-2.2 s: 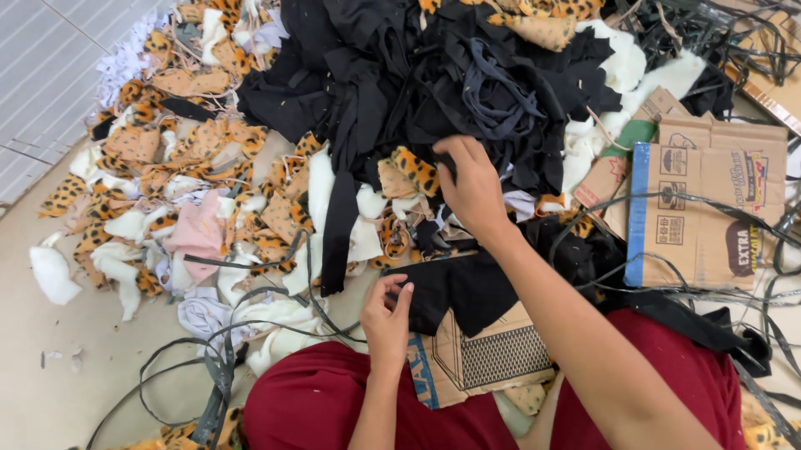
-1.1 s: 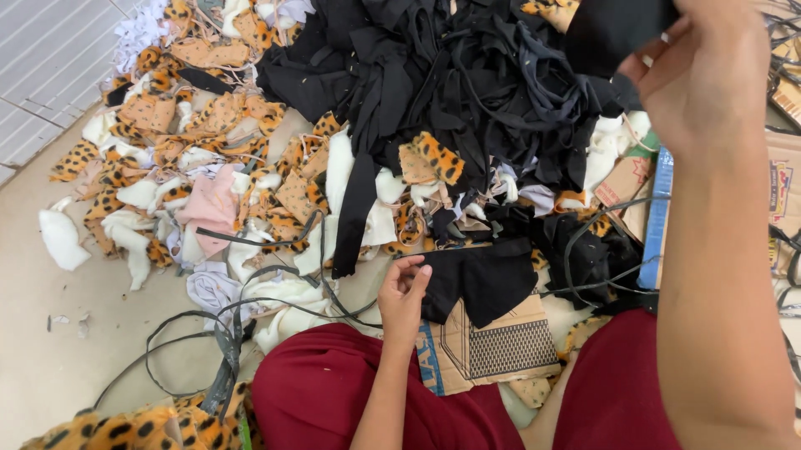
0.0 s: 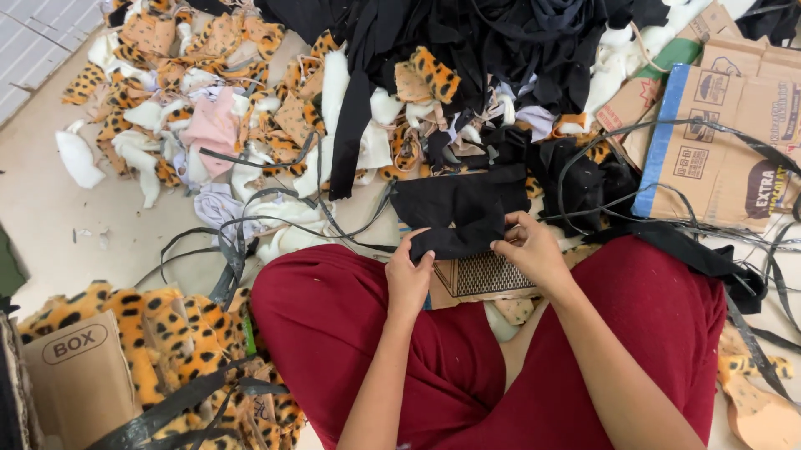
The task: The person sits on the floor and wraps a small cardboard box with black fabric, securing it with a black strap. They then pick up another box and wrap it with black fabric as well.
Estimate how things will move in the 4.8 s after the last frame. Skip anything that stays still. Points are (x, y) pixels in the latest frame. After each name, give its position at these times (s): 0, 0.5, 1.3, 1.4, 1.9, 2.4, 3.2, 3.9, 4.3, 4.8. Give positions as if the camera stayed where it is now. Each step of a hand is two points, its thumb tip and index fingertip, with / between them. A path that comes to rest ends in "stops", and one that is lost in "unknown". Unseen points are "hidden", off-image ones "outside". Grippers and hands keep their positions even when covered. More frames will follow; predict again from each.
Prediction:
short black fabric strip: (457, 239) (461, 245) (423, 247) (424, 247) (421, 245) (420, 244) (424, 251) stops
tapered black fabric strip: hidden hidden hidden hidden hidden hidden hidden (380, 36) (396, 27) outside
left hand: (429, 253)/(427, 232) (456, 289)/(445, 252) (429, 299)/(424, 273) (428, 301)/(424, 276) (422, 308)/(422, 284) (428, 311)/(428, 297) (406, 188)/(400, 169) (374, 139)/(386, 132) stops
right hand: (493, 247)/(497, 226) (483, 214)/(481, 211) (426, 203)/(417, 187) (426, 202)/(416, 187) (429, 204)/(420, 185) (407, 216)/(403, 189) (454, 152)/(448, 139) (398, 29)/(385, 11) (423, 14)/(404, 5) outside

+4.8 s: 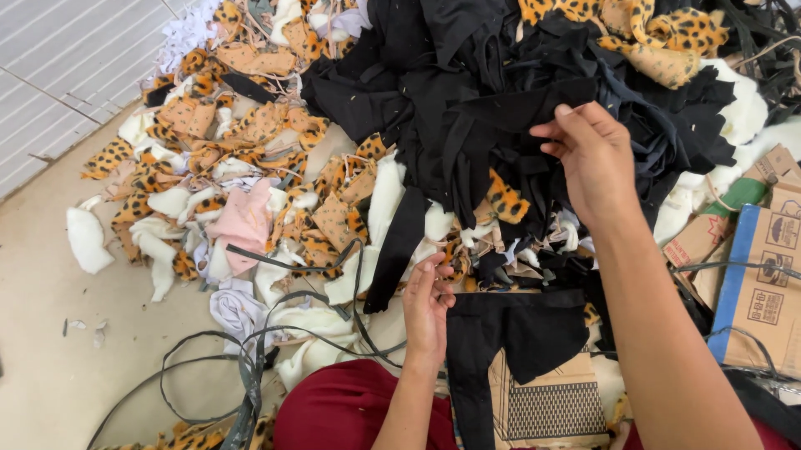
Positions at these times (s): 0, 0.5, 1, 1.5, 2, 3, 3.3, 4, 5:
tapered black fabric strip: (519, 112) (575, 104) (658, 95) (527, 291) (531, 375) (654, 447) (607, 436) outside outside
left hand: (429, 265)/(442, 256) (430, 266)/(443, 254) (434, 266)/(456, 251) (462, 298)/(485, 283) (477, 364)/(469, 360) outside outside/(538, 438) outside outside/(571, 389)
right hand: (561, 114)/(554, 112) (629, 87)/(639, 115) (737, 64)/(697, 26) (605, 252)/(587, 249) (597, 374)/(603, 342) (667, 393)/(675, 389) (641, 401)/(636, 390) outside outside/(634, 446)

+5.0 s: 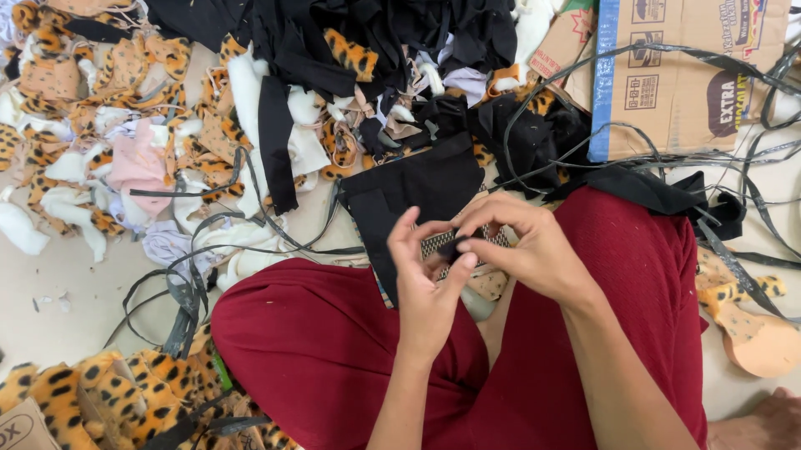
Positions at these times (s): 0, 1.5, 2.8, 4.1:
tapered black fabric strip: (452, 247) (485, 215) (476, 197) (476, 197)
wide black fabric strip: hidden hidden (308, 72) (403, 259)
left hand: (466, 254)/(412, 208) (490, 258)/(470, 237) (329, 183)/(329, 183) (341, 236)/(359, 225)
right hand: (459, 246)/(458, 233) (479, 172)/(473, 153) (328, 97)/(332, 73) (437, 234)/(440, 221)

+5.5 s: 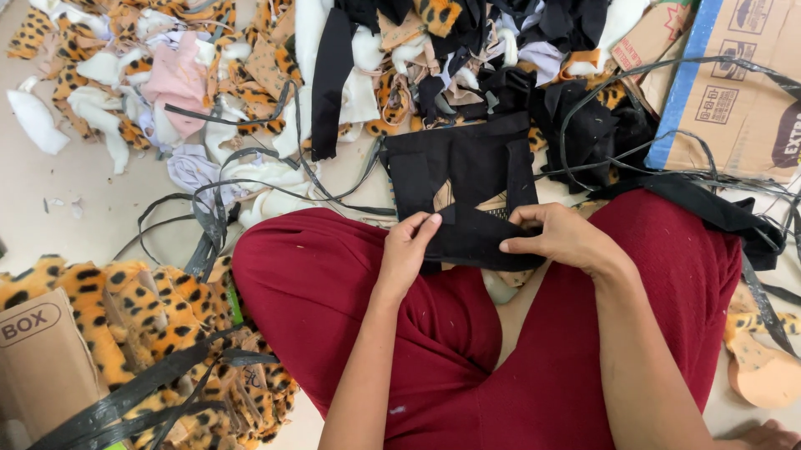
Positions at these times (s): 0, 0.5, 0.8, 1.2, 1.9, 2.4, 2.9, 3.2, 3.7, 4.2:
wide black fabric strip: (476, 238) (466, 219) (463, 212) (463, 194) (463, 200) stops
left hand: (439, 223)/(443, 225) (445, 195)/(439, 178) (455, 166)/(456, 147) (445, 154)/(443, 135) (420, 219)/(402, 199) (414, 209)/(403, 190) (409, 210)/(397, 191) stops
right hand: (501, 250)/(506, 242) (500, 256)/(502, 249) (478, 274)/(486, 266) (494, 254)/(495, 247) (538, 196)/(536, 180) (541, 206)/(536, 195) (539, 200)/(535, 187) (539, 199)/(538, 184) (536, 196)/(538, 187) (531, 191)/(537, 193)

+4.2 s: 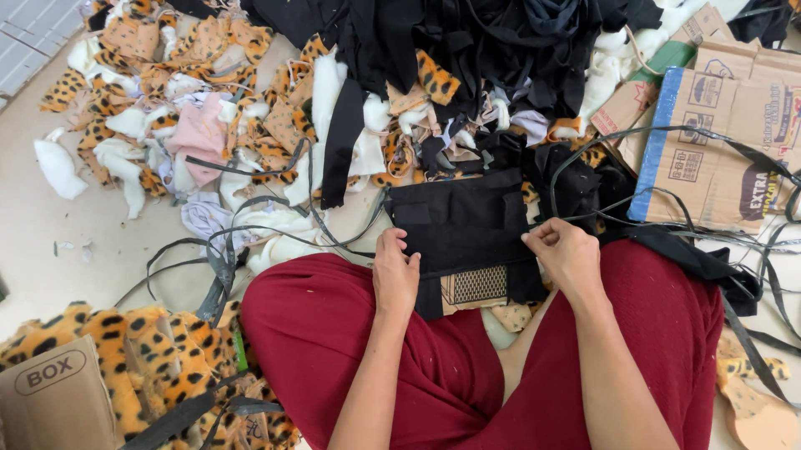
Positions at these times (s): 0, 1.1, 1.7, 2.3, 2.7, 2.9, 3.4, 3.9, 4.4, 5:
long black fabric strip: (342, 141) (343, 116) (455, 258) (479, 273) (484, 277) (482, 279) (482, 281) (486, 252) (483, 278) (479, 278)
left hand: (414, 258)/(403, 238) (343, 152)/(335, 149) (439, 249)/(432, 244) (448, 268)/(439, 256) (438, 292)/(425, 274) (434, 294)/(424, 278) (430, 296)/(419, 275) (423, 268)/(430, 260) (429, 297)/(433, 300) (435, 279)/(432, 267)
right hand: (528, 239)/(534, 241) (527, 224)/(529, 209) (477, 254)/(461, 247) (513, 281)/(511, 271) (532, 263)/(526, 244) (533, 264)/(527, 243) (539, 267)/(536, 245) (553, 248)/(543, 238) (548, 286)/(536, 281) (531, 270)/(522, 265)

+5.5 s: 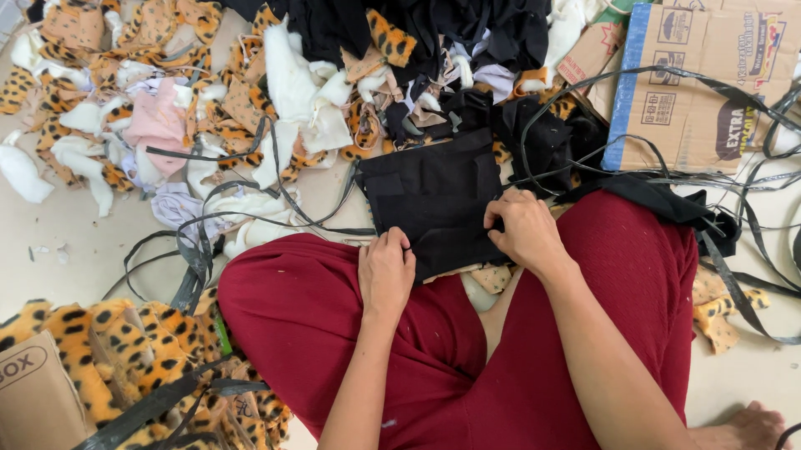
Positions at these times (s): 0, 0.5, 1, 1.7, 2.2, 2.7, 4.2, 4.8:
left hand: (407, 253)/(404, 250) (406, 252)/(407, 249) (405, 256)/(404, 240) (419, 258)/(422, 241) (438, 272)/(434, 270) (440, 274)/(436, 269) (436, 211)/(418, 178) (437, 213)/(431, 181)
right hand: (494, 236)/(493, 230) (496, 232)/(495, 229) (496, 232)/(495, 229) (492, 245)/(491, 235) (483, 267)/(481, 263) (477, 265)/(477, 263) (441, 203)/(441, 167) (441, 205)/(443, 168)

